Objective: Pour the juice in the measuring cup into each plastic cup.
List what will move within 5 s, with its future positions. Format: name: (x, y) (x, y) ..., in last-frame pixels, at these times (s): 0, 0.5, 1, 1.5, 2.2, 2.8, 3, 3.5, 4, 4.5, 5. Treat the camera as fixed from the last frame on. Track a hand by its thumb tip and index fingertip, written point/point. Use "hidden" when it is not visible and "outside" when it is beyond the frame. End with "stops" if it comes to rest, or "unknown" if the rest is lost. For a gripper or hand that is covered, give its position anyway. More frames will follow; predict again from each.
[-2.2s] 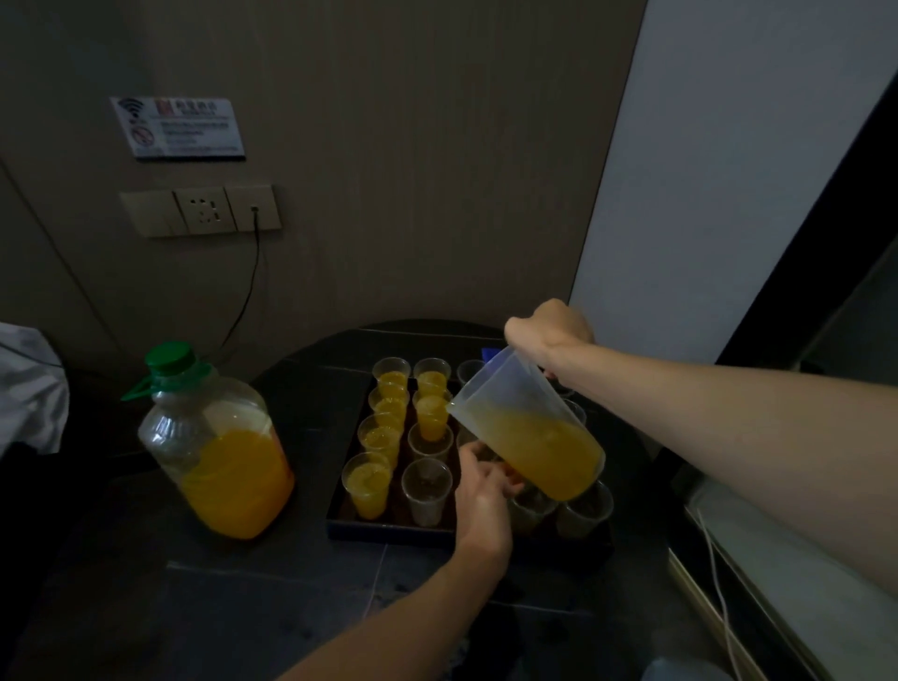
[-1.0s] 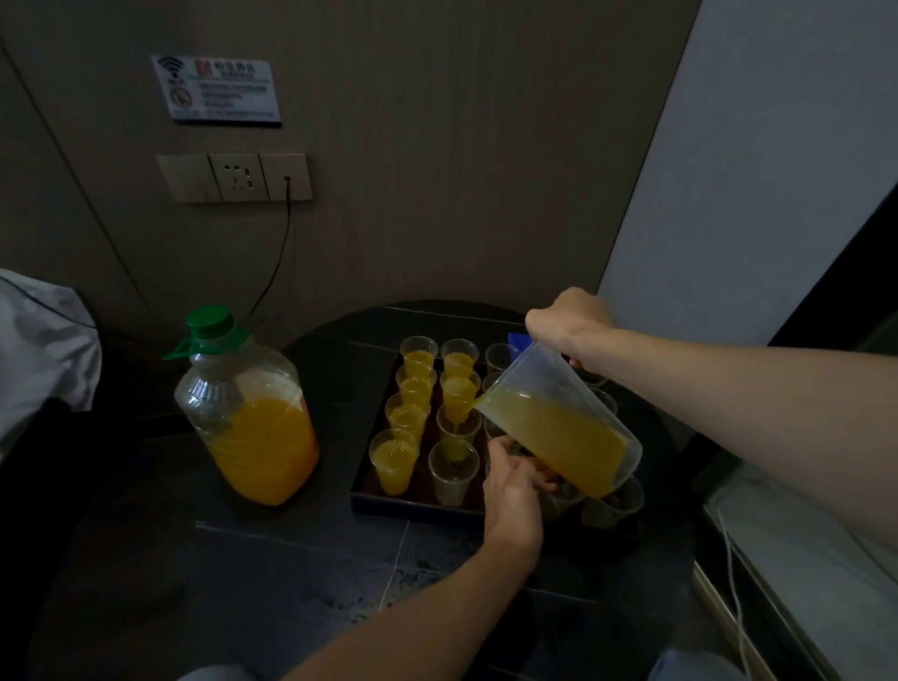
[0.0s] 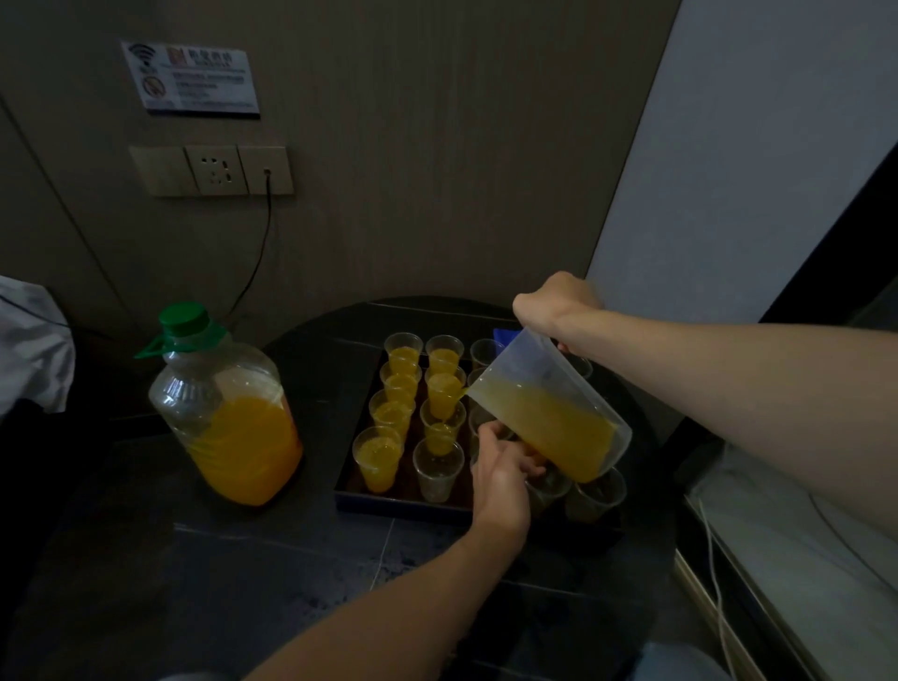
clear plastic measuring cup: (550, 407) (551, 408) (551, 406) (551, 405) (551, 408) (547, 417) (546, 427) (549, 460) stops
left hand: (526, 459)/(519, 424) (526, 465)/(521, 425) (523, 459)/(518, 428) (525, 461)/(519, 429) (516, 467)/(518, 435) (521, 472)/(514, 433) (519, 487)/(510, 442) (518, 525)/(512, 470) (509, 517)/(522, 479) (517, 500)/(523, 482) (519, 503)/(523, 480)
right hand: (522, 300)/(534, 315) (522, 300)/(535, 317) (519, 302)/(532, 317) (517, 301)/(531, 315) (520, 303)/(532, 317) (547, 318)/(553, 332) (549, 327)/(556, 343) (544, 353)/(552, 369) (524, 350)/(531, 363) (502, 345)/(514, 359) (501, 347)/(512, 360)

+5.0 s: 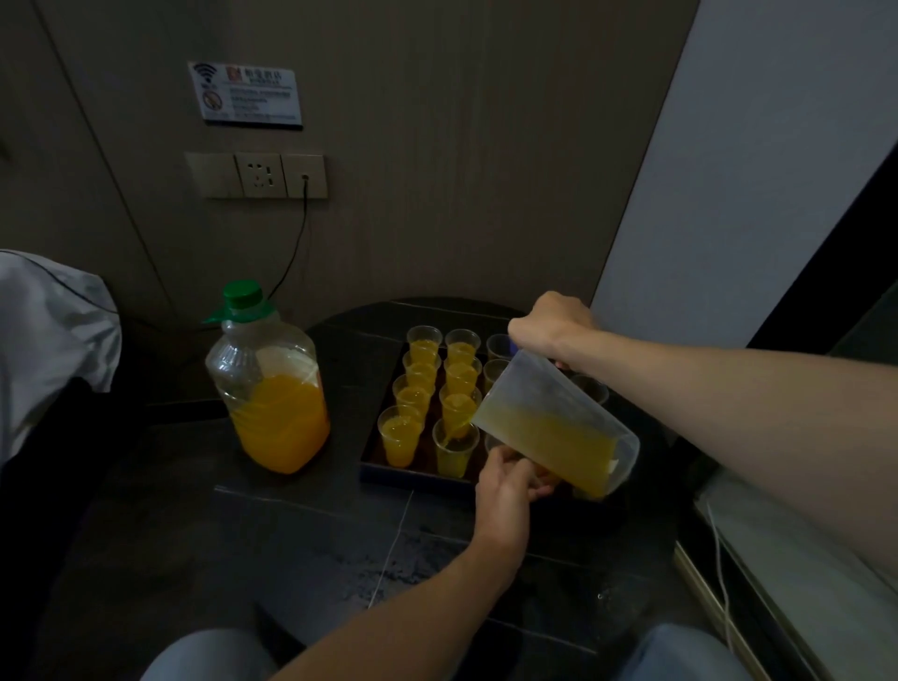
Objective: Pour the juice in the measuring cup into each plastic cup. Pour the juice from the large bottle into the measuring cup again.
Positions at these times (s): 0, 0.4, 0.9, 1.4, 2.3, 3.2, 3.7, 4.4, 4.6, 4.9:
clear plastic measuring cup: (557, 425) (559, 425) (562, 422) (562, 421) (565, 412) (558, 417) (489, 350) (361, 251) (346, 257) (332, 270)
left hand: (530, 468)/(534, 449) (533, 468)/(535, 449) (538, 469)/(536, 446) (540, 479)/(539, 451) (544, 480)/(541, 440) (534, 480)/(532, 447) (472, 416)/(471, 371) (401, 311)/(323, 267) (382, 317)/(312, 288) (367, 316)/(299, 304)
right hand: (517, 329)/(526, 341) (518, 327)/(529, 338) (518, 326)/(528, 337) (520, 325)/(530, 336) (511, 317)/(524, 329) (523, 317)/(535, 330) (510, 272)/(511, 289) (405, 231)/(404, 221) (388, 236)/(384, 229) (372, 253)/(367, 250)

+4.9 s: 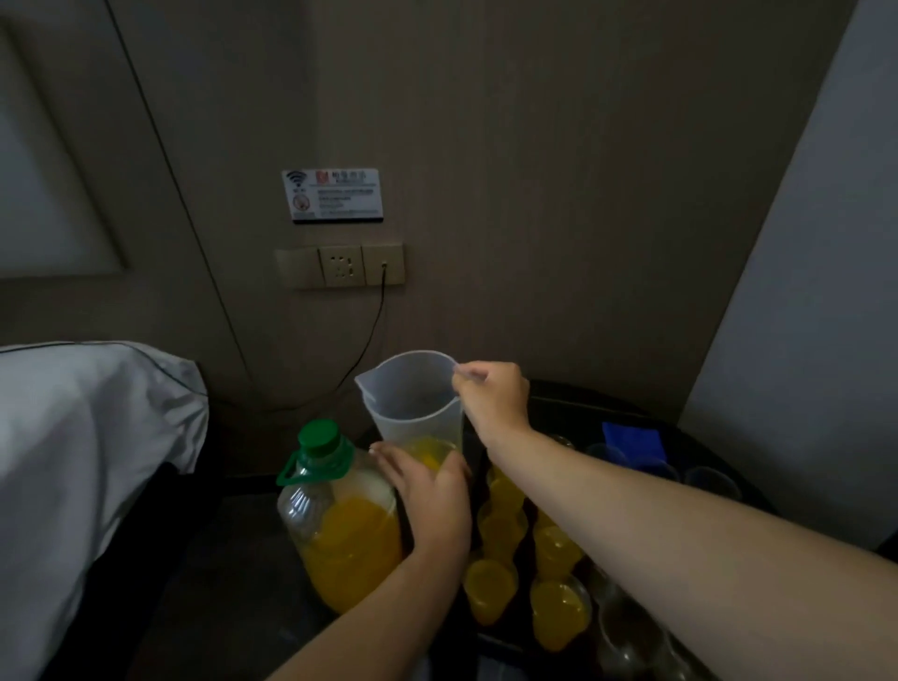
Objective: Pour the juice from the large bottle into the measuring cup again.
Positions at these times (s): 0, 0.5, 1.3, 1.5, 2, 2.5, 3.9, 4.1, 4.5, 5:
clear plastic measuring cup: (417, 409) (411, 425) (413, 458) (412, 455) (390, 502) stops
green bottle cap: (320, 437) (320, 437) (320, 437) (320, 437) (320, 437) (308, 435) (314, 436) (323, 427) (431, 487) outside
left hand: (454, 456)/(377, 435) (455, 465)/(377, 453) (463, 495)/(388, 487) (457, 496)/(390, 491) (393, 567)/(389, 581) (381, 545)/(277, 496) (372, 553)/(290, 479) stops
right hand: (459, 376)/(453, 369) (446, 399)/(441, 392) (440, 437)/(442, 426) (439, 425)/(456, 407) (317, 382)/(347, 377) (275, 436)/(322, 426) (291, 460)/(320, 433) (316, 456)/(299, 430) (405, 495)/(437, 473) outside/(389, 641)

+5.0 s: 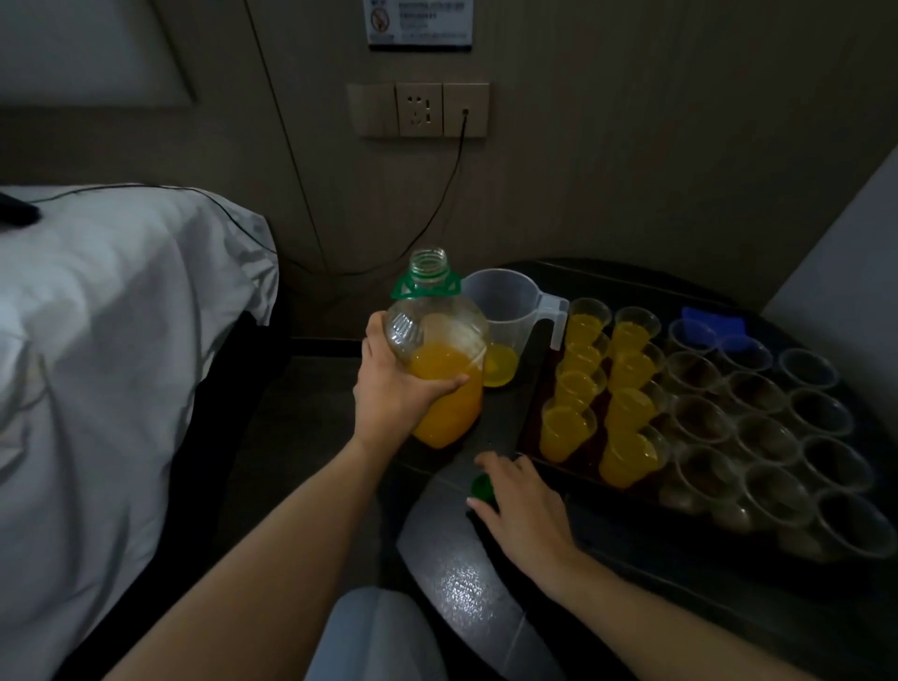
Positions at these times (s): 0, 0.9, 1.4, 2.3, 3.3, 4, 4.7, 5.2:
large plastic juice bottle: (438, 355) (436, 357) (434, 368) (407, 345) (364, 334) (354, 335) (361, 331) (359, 327)
green bottle cap: (484, 489) (496, 493) (508, 496) stops
left hand: (474, 378)/(393, 311) (470, 381)/(391, 310) (476, 375)/(358, 303) (419, 385)/(370, 327) (367, 351)/(345, 278) (357, 350)/(344, 276) (363, 341)/(355, 273) (359, 339)/(355, 272)
right hand: (466, 492)/(472, 458) (498, 502)/(486, 459) (394, 302)/(410, 253) (438, 211)/(438, 232) (479, 212)/(474, 234) (479, 236)/(473, 253) (492, 246)/(483, 263) (492, 252)/(482, 267)

